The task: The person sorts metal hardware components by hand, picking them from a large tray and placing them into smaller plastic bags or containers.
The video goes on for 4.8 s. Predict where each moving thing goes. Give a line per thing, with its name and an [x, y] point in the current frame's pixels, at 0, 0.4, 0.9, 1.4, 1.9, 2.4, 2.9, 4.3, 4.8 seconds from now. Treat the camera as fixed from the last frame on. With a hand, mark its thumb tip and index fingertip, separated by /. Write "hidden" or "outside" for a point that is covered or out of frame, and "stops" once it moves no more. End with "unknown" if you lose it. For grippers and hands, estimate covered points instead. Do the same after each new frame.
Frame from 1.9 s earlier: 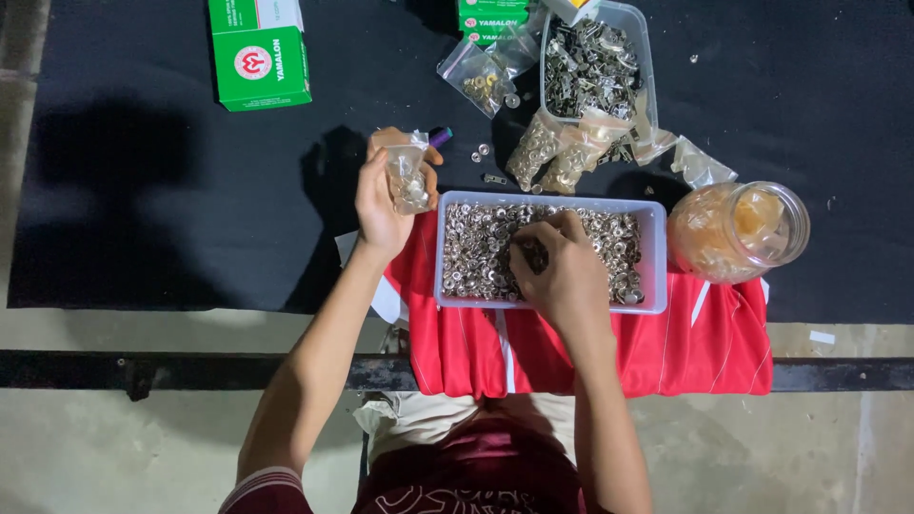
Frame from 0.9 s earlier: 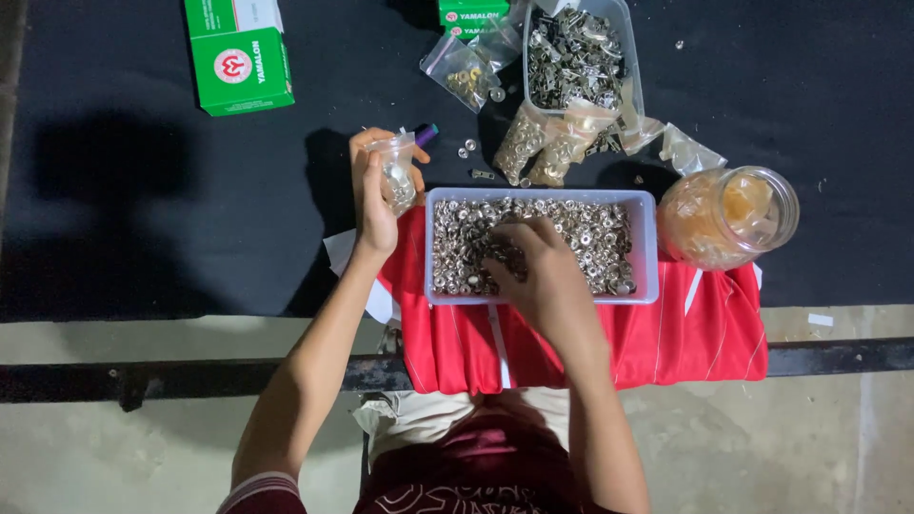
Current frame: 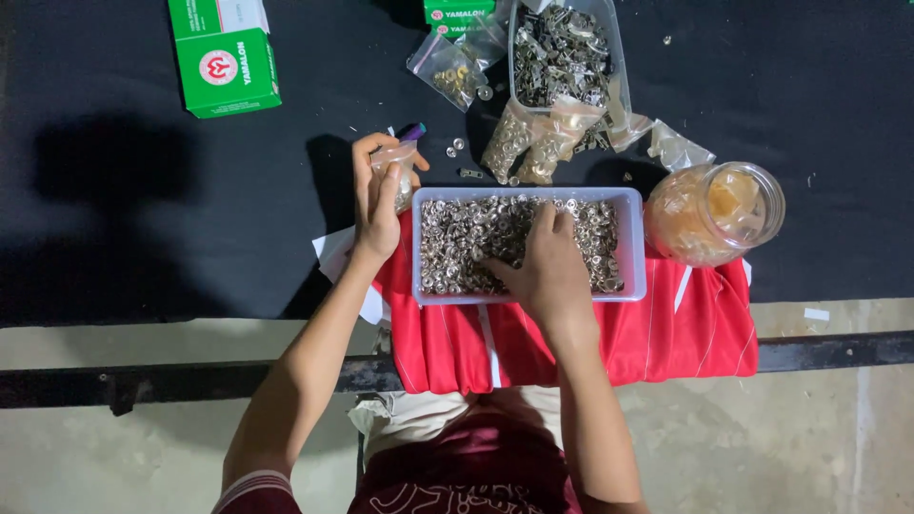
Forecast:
small plastic bag of silver snap rings: [397, 174] [390, 174] [386, 172] [386, 168] [393, 179] [412, 187] [391, 175] [421, 198] [410, 187]
left hand: [395, 164]/[393, 143] [387, 161]/[387, 141] [386, 161]/[383, 141] [399, 173]/[392, 148] [410, 181]/[404, 152] [428, 196]/[420, 160] [381, 163]/[390, 134] [450, 216]/[437, 171] [421, 192]/[421, 160]
right hand: [483, 270]/[536, 221] [527, 247]/[538, 219] [510, 255]/[519, 225] [505, 232]/[506, 226] [513, 232]/[518, 223] [470, 192]/[474, 183] [469, 253]/[470, 225] [449, 202]/[448, 192] [463, 187]/[454, 173]

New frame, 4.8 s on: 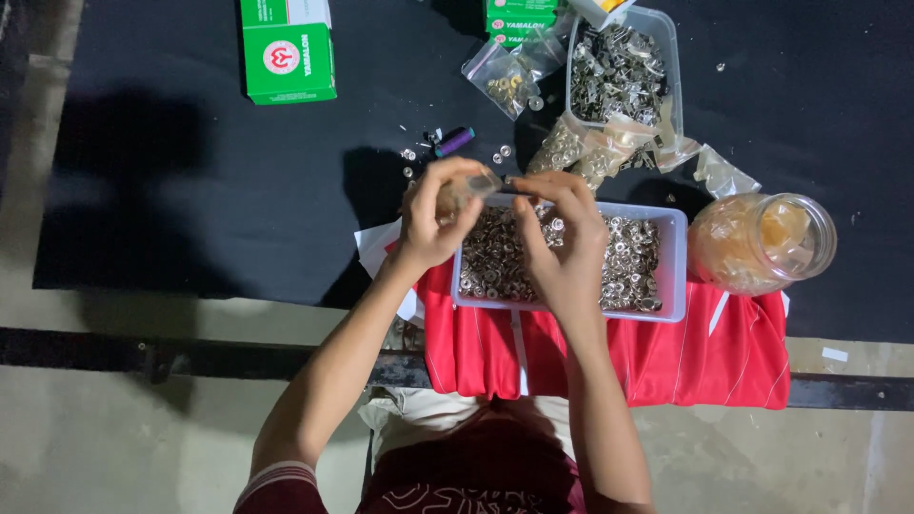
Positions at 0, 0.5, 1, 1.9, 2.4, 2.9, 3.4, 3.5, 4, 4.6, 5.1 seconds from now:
small plastic bag of silver snap rings: [466, 191] [453, 179] [468, 197] [481, 217] [460, 194] [514, 246] [531, 243] [526, 240] [524, 246] [538, 232] [566, 220]
left hand: [477, 196]/[479, 166] [449, 170]/[462, 154] [482, 205]/[484, 175] [503, 233]/[505, 197] [465, 192]/[478, 168] [518, 247]/[523, 232] [534, 248]/[538, 235] [532, 244]/[535, 232] [530, 246]/[535, 234] [545, 228]/[548, 220] [586, 219]/[594, 209]
right hand: [522, 196]/[514, 181] [501, 254]/[493, 241] [539, 232]/[534, 214] [514, 219]/[509, 204] [561, 255]/[558, 246] [616, 254]/[617, 245] [610, 259]/[612, 253] [611, 254]/[611, 246] [611, 250]/[611, 245] [600, 260]/[604, 239] [597, 255]/[602, 243]

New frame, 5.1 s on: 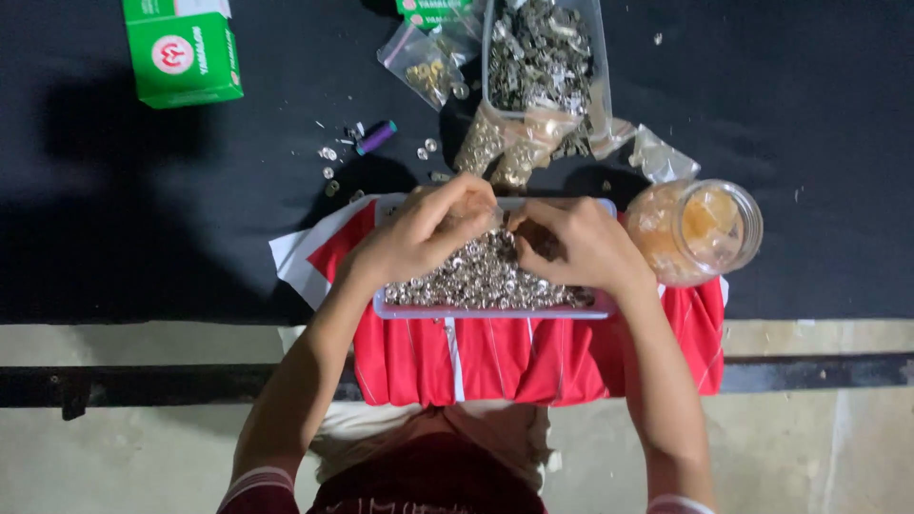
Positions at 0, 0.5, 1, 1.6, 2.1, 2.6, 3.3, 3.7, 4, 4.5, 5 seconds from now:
small plastic bag of silver snap rings: [470, 217] [443, 211] [477, 230] [579, 160] stops
empty yellowish clear plastic bag: [610, 131] [610, 131] [610, 131] [610, 131] [610, 131] [610, 131] [610, 131] [596, 91] [635, 58] [492, 213] [493, 192]
left hand: [488, 215]/[501, 202] [451, 198]/[461, 168] [487, 255]/[481, 199] [501, 256]/[503, 234] [499, 279]/[506, 235] [500, 268]/[500, 239] [504, 260]/[514, 225] [507, 254]/[515, 215] [500, 237]/[505, 180] [475, 201]/[480, 189] [463, 191]/[460, 167]
right hand: [514, 248]/[520, 234] [524, 232]/[525, 229] [501, 244]/[514, 246] [581, 160]/[581, 150] [606, 158]/[604, 140] [693, 197]/[702, 220] [684, 131]/[681, 115] [619, 131]/[621, 85] [638, 100]/[650, 62] [507, 209]/[518, 160] [522, 188]/[538, 172]

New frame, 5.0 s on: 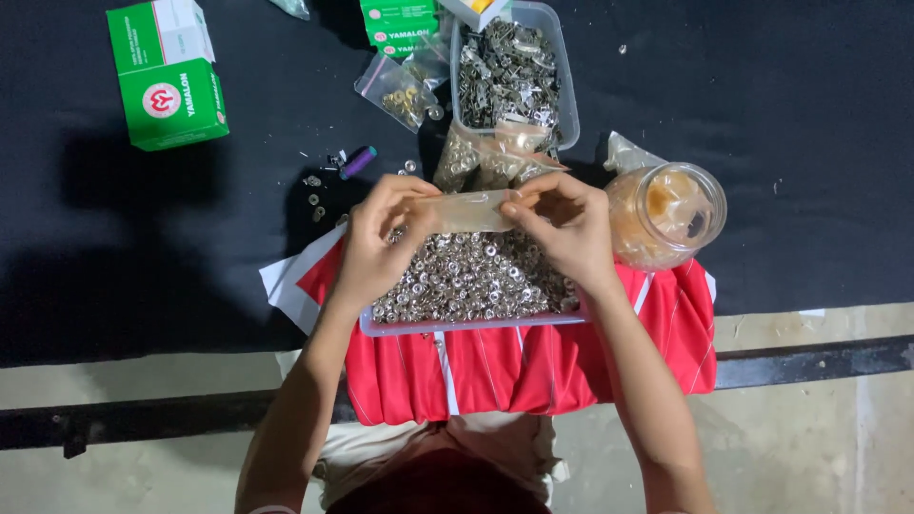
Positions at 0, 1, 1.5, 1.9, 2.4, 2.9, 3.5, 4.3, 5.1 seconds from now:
empty yellowish clear plastic bag: [468, 213] [451, 249] [452, 242] [424, 135] [444, 19] [470, 62] [469, 60] [472, 59] [461, 47]
left hand: [437, 214]/[434, 192] [474, 268]/[478, 225] [471, 257]/[476, 223] [441, 128]/[430, 93] [456, 17]/[446, 1] [489, 73]/[484, 40] [486, 69]/[477, 36] [493, 72]/[484, 33] [463, 39]/[467, 48]
right hand: [496, 208]/[510, 191] [479, 262]/[465, 246] [478, 256]/[474, 255] [508, 143]/[508, 128] [492, 84]/[494, 74] [530, 43]/[520, 49] [512, 60]/[510, 59] [519, 38]/[515, 26] [485, 78]/[505, 48]

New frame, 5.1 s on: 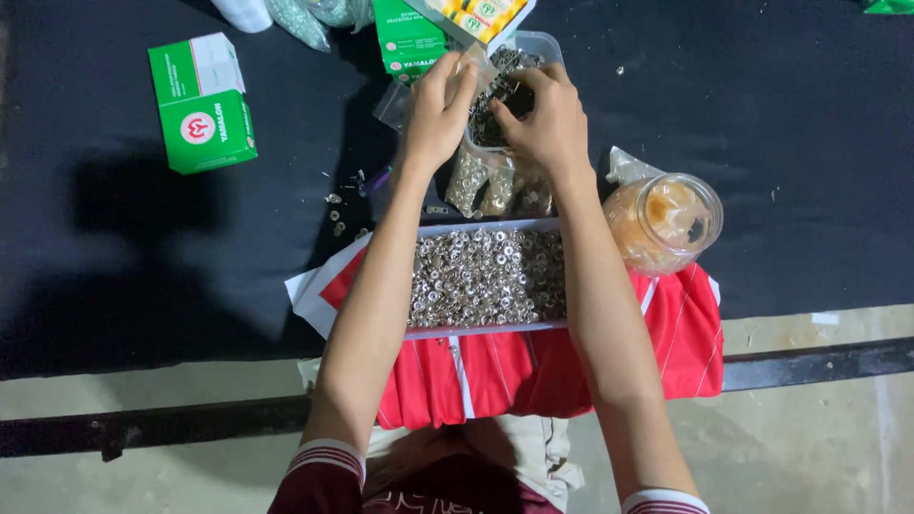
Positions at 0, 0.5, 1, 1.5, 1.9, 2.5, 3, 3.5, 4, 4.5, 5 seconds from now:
empty yellowish clear plastic bag: [470, 74] [469, 76] [475, 93] [476, 93] [450, 65] [447, 62] [457, 77] [450, 77] [461, 95] [457, 81] [455, 82]
left hand: [473, 68]/[476, 75] [486, 75]/[489, 70] [501, 108]/[487, 68] [494, 111]/[489, 66] [447, 53]/[464, 51] [463, 65]/[468, 45] [480, 83]/[467, 54] [472, 74]/[465, 80] [484, 105]/[463, 94] [483, 86]/[471, 65] [482, 75]/[468, 86]
right hand: [492, 101]/[510, 74] [510, 86]/[518, 87] [520, 74]/[527, 47] [503, 87]/[505, 67] [505, 109]/[497, 87] [496, 119]/[490, 112] [532, 75]/[522, 62] [498, 108]/[522, 64] [492, 103]/[495, 91] [550, 65]/[545, 59] [490, 137]/[531, 70]

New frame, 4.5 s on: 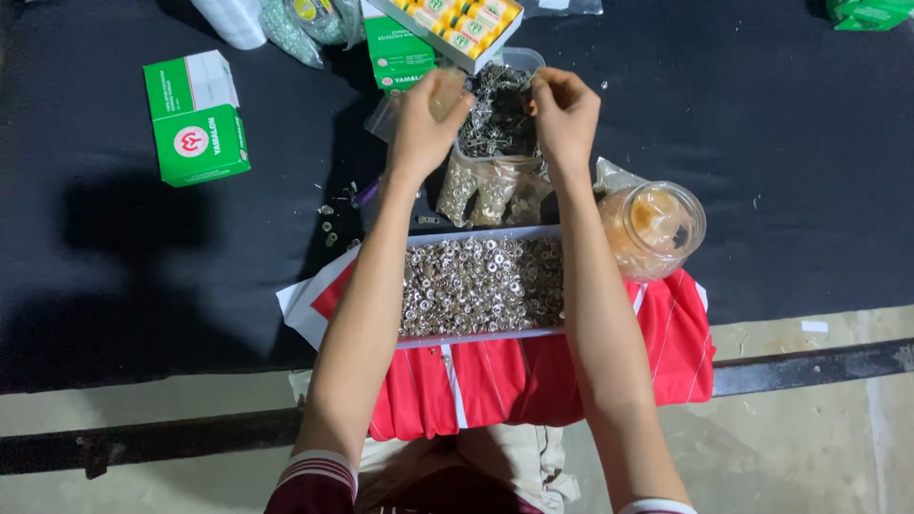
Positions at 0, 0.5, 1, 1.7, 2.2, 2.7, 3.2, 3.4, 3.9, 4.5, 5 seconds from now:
empty yellowish clear plastic bag: [447, 94] [445, 95] [442, 85] [442, 91] [457, 93] [452, 95] [449, 94] [451, 97] [461, 104] [466, 107] [450, 96]
left hand: [472, 99]/[460, 79] [470, 88]/[457, 98] [447, 74]/[458, 90] [452, 78]/[454, 92] [485, 96]/[483, 79] [473, 97]/[475, 88] [480, 97]/[468, 77] [481, 100]/[473, 83] [487, 102]/[480, 80] [484, 121]/[470, 91] [473, 92]/[471, 84]
right hand: [537, 78]/[532, 72] [480, 147]/[519, 83] [476, 129]/[492, 100] [490, 114]/[472, 106] [497, 83]/[491, 72] [499, 85]/[490, 86] [498, 92]/[492, 85] [503, 92]/[497, 89] [511, 81]/[508, 80] [493, 91]/[494, 65] [497, 81]/[488, 66]

